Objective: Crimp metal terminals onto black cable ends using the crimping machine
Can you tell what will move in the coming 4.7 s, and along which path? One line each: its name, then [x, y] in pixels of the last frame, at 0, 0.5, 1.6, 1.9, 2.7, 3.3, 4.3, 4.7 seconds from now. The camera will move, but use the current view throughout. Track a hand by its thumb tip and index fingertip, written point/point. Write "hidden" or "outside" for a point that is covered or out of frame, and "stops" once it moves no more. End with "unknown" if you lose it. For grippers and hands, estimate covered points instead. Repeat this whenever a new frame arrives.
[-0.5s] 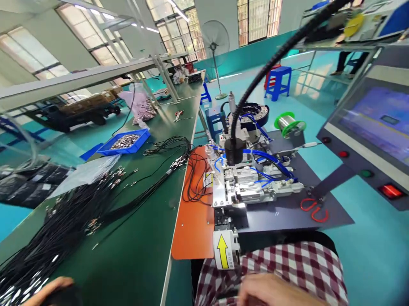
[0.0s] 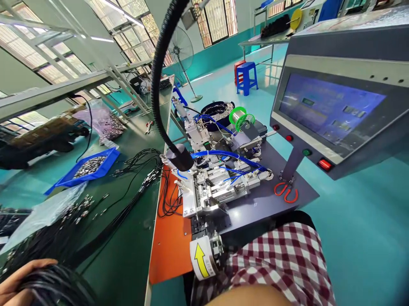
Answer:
bundle of black cables with stripped ends: hidden [119, 234] [110, 228] [109, 229] [124, 216] [133, 208] [124, 219] [115, 229]
slimmer bundle of black cables: [118, 219] [118, 219] [118, 219] [118, 219] [120, 211] [103, 219] stops

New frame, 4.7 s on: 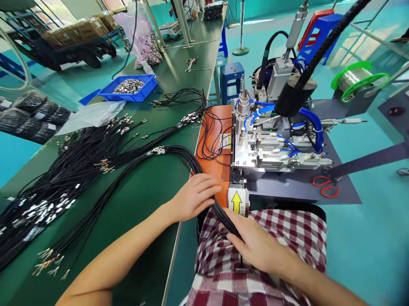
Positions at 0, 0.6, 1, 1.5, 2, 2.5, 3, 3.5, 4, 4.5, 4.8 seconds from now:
bundle of black cables with stripped ends: [174, 150] [177, 154] [178, 153] [178, 151] [174, 150] [174, 144] [171, 143] [176, 147] [172, 149] stops
single black cable: hidden hidden hidden hidden hidden hidden hidden hidden hidden [199, 184] [205, 194]
left hand: [210, 199]/[218, 190] [214, 217]/[211, 214] [218, 227]/[221, 226] [217, 217]/[218, 220] [231, 235]/[222, 228] [225, 227]/[220, 221] [212, 201]/[213, 198] [176, 147]/[179, 148] [172, 154]/[172, 153] [193, 182]/[194, 188] [208, 200]/[209, 198]
right hand: [233, 236]/[220, 213] [251, 241]/[241, 229] [253, 244]/[246, 236] [252, 225]/[246, 223] [247, 235]/[243, 238] [241, 231]/[239, 232] [242, 229]/[242, 233] [238, 239]/[238, 241] [241, 216]/[238, 217] [237, 219]/[229, 202] [254, 200]/[251, 199]

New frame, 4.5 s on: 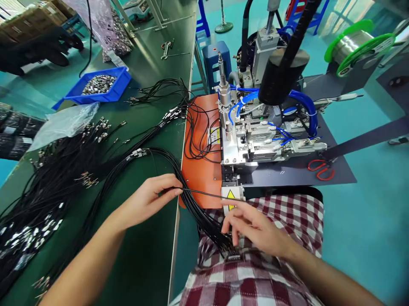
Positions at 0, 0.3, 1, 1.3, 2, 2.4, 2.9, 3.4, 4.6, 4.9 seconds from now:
single black cable: [187, 190] [195, 199] [202, 204] [201, 201] [198, 201] stops
left hand: [179, 190]/[182, 194] [200, 204]/[201, 201] [246, 202]/[249, 206] [246, 193]/[245, 198] [241, 186]/[244, 194] [239, 186]/[242, 193] [240, 183]/[237, 189] [239, 182]/[237, 188] [240, 188]/[236, 188] [236, 184]/[233, 187]
right hand: [231, 222]/[221, 204] [248, 198]/[246, 197] [251, 195]/[250, 196] [257, 188]/[253, 189] [246, 185]/[246, 185] [243, 188]/[243, 192] [238, 190]/[240, 197] [239, 185]/[240, 187] [239, 188]/[242, 191] [239, 189]/[241, 192]

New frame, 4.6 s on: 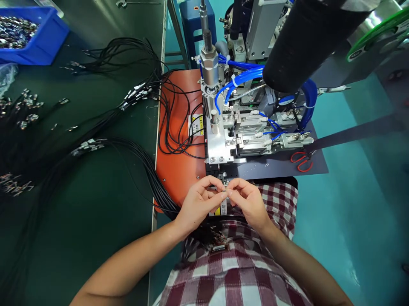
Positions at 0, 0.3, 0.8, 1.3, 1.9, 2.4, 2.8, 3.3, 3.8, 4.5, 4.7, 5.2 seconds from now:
right hand: [226, 190]/[229, 193] [226, 192]/[228, 196] [228, 192]/[228, 197] [230, 193]/[230, 194] [227, 192]/[229, 195] [230, 192]/[231, 198] [234, 198]/[232, 200] [234, 193]/[233, 194] [227, 195]/[229, 197] [227, 195]/[229, 197] [230, 195]/[231, 198] [235, 192]/[234, 194]

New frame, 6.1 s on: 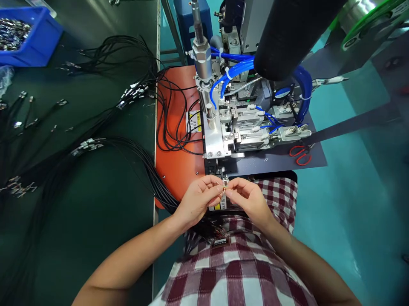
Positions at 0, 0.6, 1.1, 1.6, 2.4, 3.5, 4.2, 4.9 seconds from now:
left hand: [226, 185]/[223, 187] [226, 187]/[223, 189] [226, 186]/[222, 187] [226, 186]/[224, 186] [225, 186]/[223, 187] [227, 186]/[224, 189] [232, 191]/[228, 193] [228, 189]/[224, 193]
right hand: [226, 191]/[227, 192] [225, 190]/[228, 192] [224, 190]/[226, 191] [225, 192]/[225, 194] [229, 189]/[229, 191] [231, 187]/[231, 191] [233, 193]/[234, 197] [231, 189]/[229, 187]

